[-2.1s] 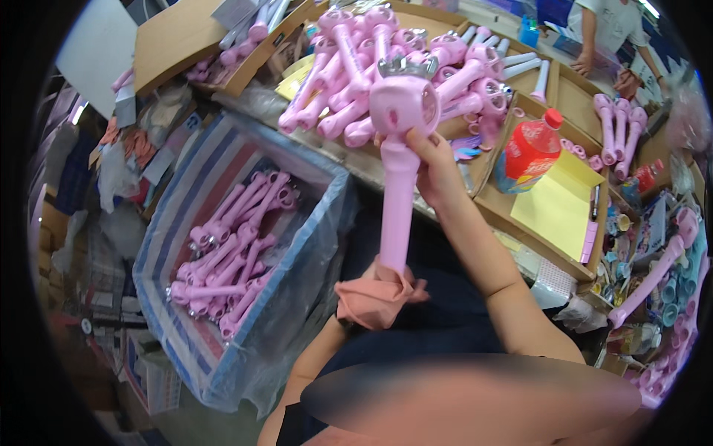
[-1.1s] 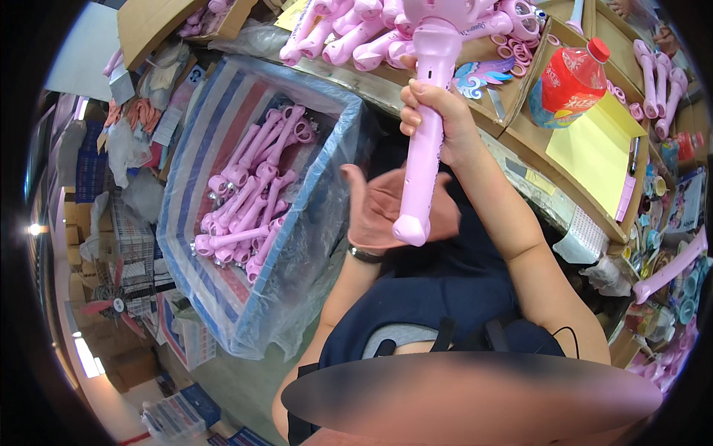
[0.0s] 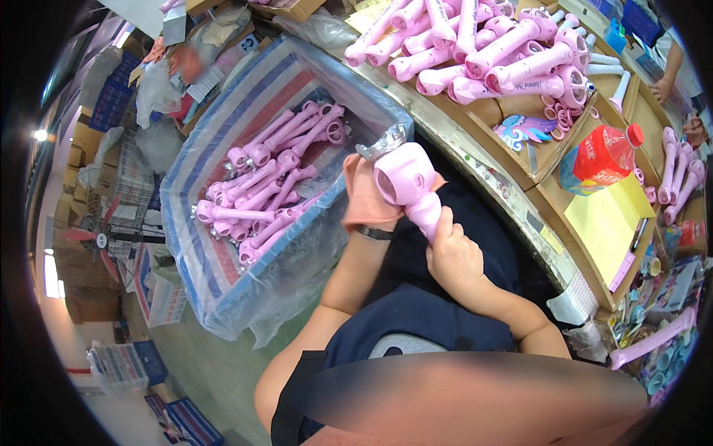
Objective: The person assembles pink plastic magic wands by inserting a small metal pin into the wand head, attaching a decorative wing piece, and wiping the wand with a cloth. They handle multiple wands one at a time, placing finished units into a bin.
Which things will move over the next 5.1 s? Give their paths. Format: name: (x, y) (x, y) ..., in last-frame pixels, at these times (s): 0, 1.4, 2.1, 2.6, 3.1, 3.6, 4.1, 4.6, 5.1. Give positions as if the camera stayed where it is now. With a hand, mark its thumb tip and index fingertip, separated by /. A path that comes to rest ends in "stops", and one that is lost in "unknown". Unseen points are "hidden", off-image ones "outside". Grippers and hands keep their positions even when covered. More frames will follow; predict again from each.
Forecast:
pink magic wand with silver crown: (422, 209) (420, 213) (428, 237) (409, 207) (395, 212) (386, 211) (365, 180) (384, 193) (390, 161)
salmon-colored cloth: (369, 197) (365, 219) (349, 222) (364, 224) (356, 240) (349, 236) (329, 216) (344, 216) (380, 210)
left hand: (409, 165)/(403, 150) (376, 166)/(391, 154) (359, 134)/(416, 147) (435, 218)/(417, 177) (432, 230)/(423, 186) (414, 219)/(411, 179) (308, 164)/(369, 156) (301, 181)/(393, 163) (419, 182)/(424, 176)
right hand: (435, 240)/(444, 208) (426, 253)/(438, 233) (432, 272)/(435, 247) (423, 250)/(427, 225) (446, 198)/(452, 180) (464, 168)/(465, 166) (396, 252)/(408, 225) (432, 286)/(420, 276) (405, 239)/(424, 224)

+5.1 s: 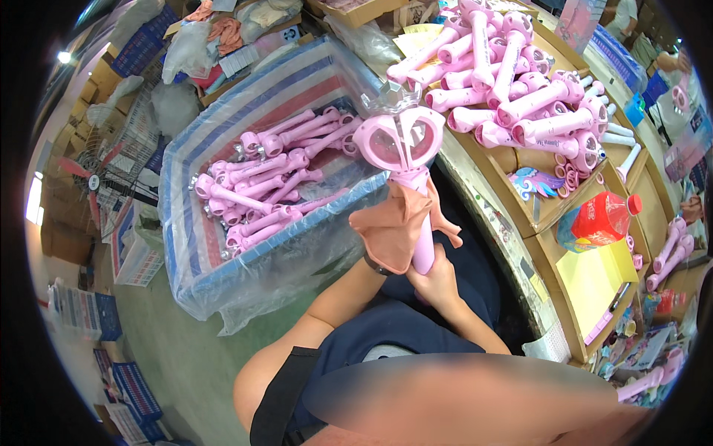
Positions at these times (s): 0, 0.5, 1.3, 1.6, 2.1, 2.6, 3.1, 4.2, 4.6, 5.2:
pink magic wand with silver crown: (410, 184) (405, 197) (419, 204) (410, 195) (411, 189) (393, 194) (388, 201) (412, 217) stops
salmon-colored cloth: (396, 226) (375, 208) (389, 233) (385, 226) (395, 219) (372, 203) (366, 204) (418, 240) (385, 215) (373, 219)
small red-handled screwdriver: hidden hidden hidden hidden hidden hidden (498, 218) (481, 172) (454, 234) (472, 224)
left hand: (439, 208)/(443, 204) (391, 170)/(436, 179) (420, 224)/(426, 209) (418, 215)/(414, 195) (425, 208)/(428, 200) (362, 160)/(426, 178) (330, 154)/(406, 175) (380, 169)/(434, 181) (389, 176)/(438, 205) (405, 186)/(425, 196)
right hand: (403, 261)/(423, 251) (396, 273)/(415, 258) (467, 192)/(470, 176) (442, 216)/(463, 182) (398, 295)/(405, 277) (393, 301)/(401, 279) (500, 228)/(506, 221) (454, 206)/(474, 176) (461, 253)/(471, 244) (491, 229)/(475, 228)

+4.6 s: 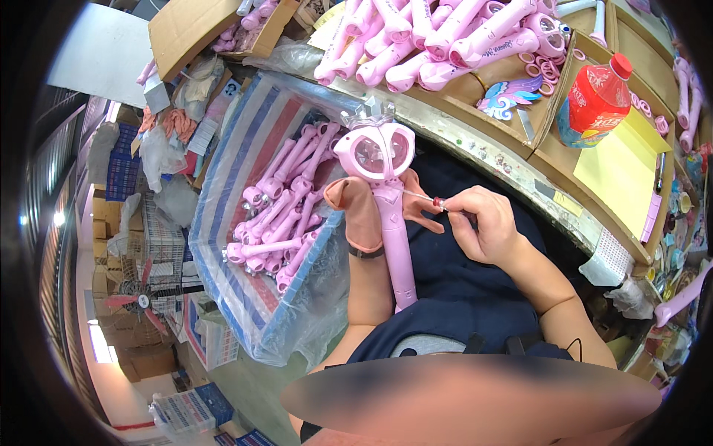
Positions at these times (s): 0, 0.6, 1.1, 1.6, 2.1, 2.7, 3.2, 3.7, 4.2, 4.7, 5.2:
pink magic wand with silver crown: (388, 201) (393, 199) (404, 206) (405, 213) (357, 192) (392, 161) (408, 173) (377, 164) (390, 166) (389, 166) (377, 172)
salmon-colored cloth: (362, 214) (363, 218) (373, 223) (371, 234) (345, 215) (392, 206) (402, 214) (346, 192) (380, 204) (389, 208) (345, 200)
small red-handled screwdriver: (432, 201) (454, 177) (462, 192) (460, 207) (457, 209) (454, 234) (454, 102) (464, 217) (466, 220) (467, 226) (465, 229)
left hand: (345, 179)/(411, 176) (372, 175)/(404, 170) (391, 197)/(391, 183) (394, 200)/(382, 171) (324, 181)/(366, 162) (412, 192)/(411, 177) (423, 203)/(426, 192) (330, 159)/(395, 144) (387, 176)/(414, 167) (419, 189)/(420, 184) (322, 166)/(399, 152)
right hand: (451, 215)/(452, 204) (474, 174)/(462, 179) (470, 196)/(467, 193) (466, 215)/(463, 217) (442, 254)/(457, 231) (427, 255)/(448, 233) (422, 120)/(441, 109) (430, 256)/(453, 234) (431, 255)/(456, 237) (431, 259)/(454, 239) (432, 264)/(454, 243)

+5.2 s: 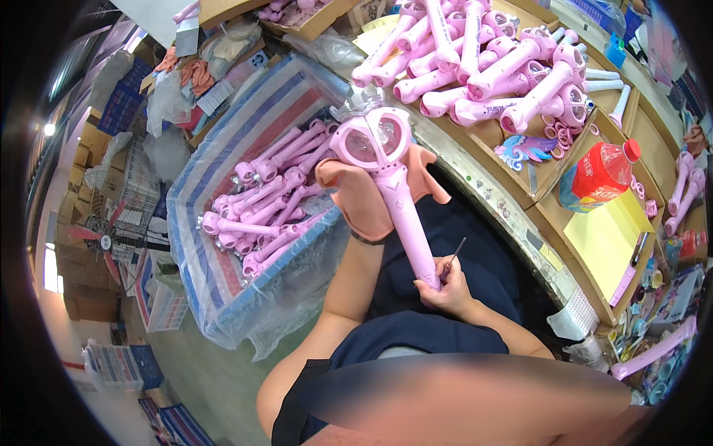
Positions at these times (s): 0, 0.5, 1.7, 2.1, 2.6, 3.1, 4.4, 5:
pink magic wand with silver crown: (391, 184) (404, 183) (403, 202) (410, 216) (416, 219) (397, 198) (506, 230) (518, 229)
salmon-colored cloth: (361, 201) (385, 218) (371, 217) (377, 230) (380, 244) (367, 234) (457, 250) (472, 248)
small red-handled screwdriver: (452, 259) (455, 260) (455, 203) (460, 220) (461, 232) (465, 227) hidden hidden
thin metal blade: hidden hidden hidden hidden hidden hidden (564, 264) (532, 236)
left hand: (352, 161)/(421, 170) (385, 181)/(428, 198) (413, 210)/(423, 197) (421, 228)/(424, 210) (423, 237)/(408, 188) (411, 206)/(384, 170) (507, 258)/(499, 204) (524, 258)/(508, 206)
right hand: (414, 285)/(438, 270) (417, 287)/(438, 272) (459, 214)/(466, 205) (463, 227)/(470, 222) (461, 234)/(461, 240) (471, 238)/(467, 238) (557, 268)/(562, 261) (542, 244)/(549, 238)

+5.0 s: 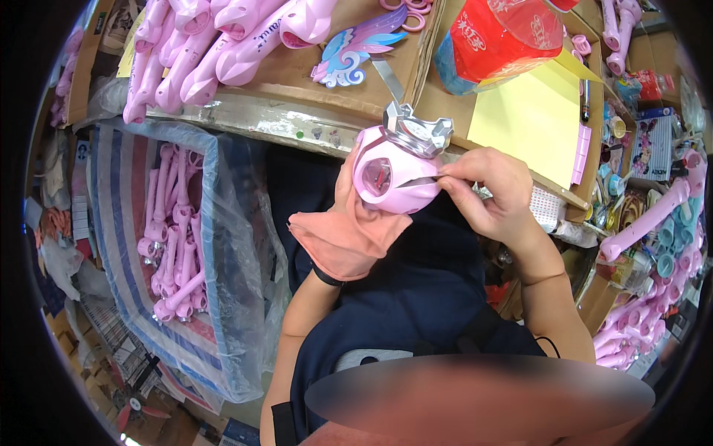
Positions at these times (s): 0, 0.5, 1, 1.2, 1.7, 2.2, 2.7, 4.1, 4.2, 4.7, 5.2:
thin metal blade: (421, 181) (450, 156) (425, 182) (425, 183) (445, 159) (428, 178) (430, 151) (423, 179) (431, 159) (458, 156) (421, 168)
left hand: (422, 221)/(372, 137) (424, 213)/(371, 134) (420, 212)/(366, 136) (421, 213)/(369, 138) (422, 198)/(381, 136) (425, 198)/(383, 134) (425, 208)/(375, 136) stops
right hand: (443, 181)/(449, 174) (455, 164)/(466, 157) (447, 177)/(453, 169) (449, 178)/(456, 174) (451, 175)/(458, 168) (449, 168)/(455, 165) (450, 161)/(457, 155) (447, 174)/(453, 167) (449, 170)/(455, 163) (466, 160)/(475, 153) (440, 172)/(449, 162)

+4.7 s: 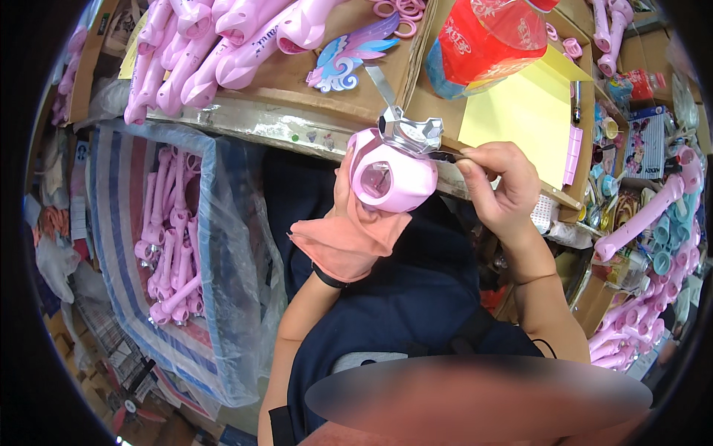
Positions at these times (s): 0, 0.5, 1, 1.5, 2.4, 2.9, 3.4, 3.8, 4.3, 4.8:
pink magic wand with silver crown: (394, 173) (394, 173) (393, 173) (394, 174) (365, 189) (282, 214) (239, 266) (236, 275) (194, 242) (228, 212)
salmon-colored cloth: (348, 241) (349, 240) (348, 240) (349, 241) (320, 258) (285, 291) (280, 299) (284, 313) (192, 315) (238, 294)
thin metal blade: (447, 156) (411, 169) (411, 172) (415, 160) (464, 163) hidden hidden hidden hidden hidden
left hand: (411, 210)/(362, 139) (416, 208)/(370, 139) (412, 208)/(369, 136) (415, 206)/(374, 139) (385, 230)/(324, 151) (312, 226)/(261, 190) (286, 292)/(189, 255) (281, 277)/(193, 244) (201, 270)/(184, 218) (225, 253)/(255, 244)
right hand: (455, 161)/(464, 153) (430, 172)/(437, 162) (427, 178)/(434, 168) (429, 176)/(438, 167) (469, 178)/(485, 162) (284, 302)/(267, 297) (289, 287)/(267, 259) (268, 325)/(228, 327) (309, 298)/(297, 276) (327, 284)/(322, 270)

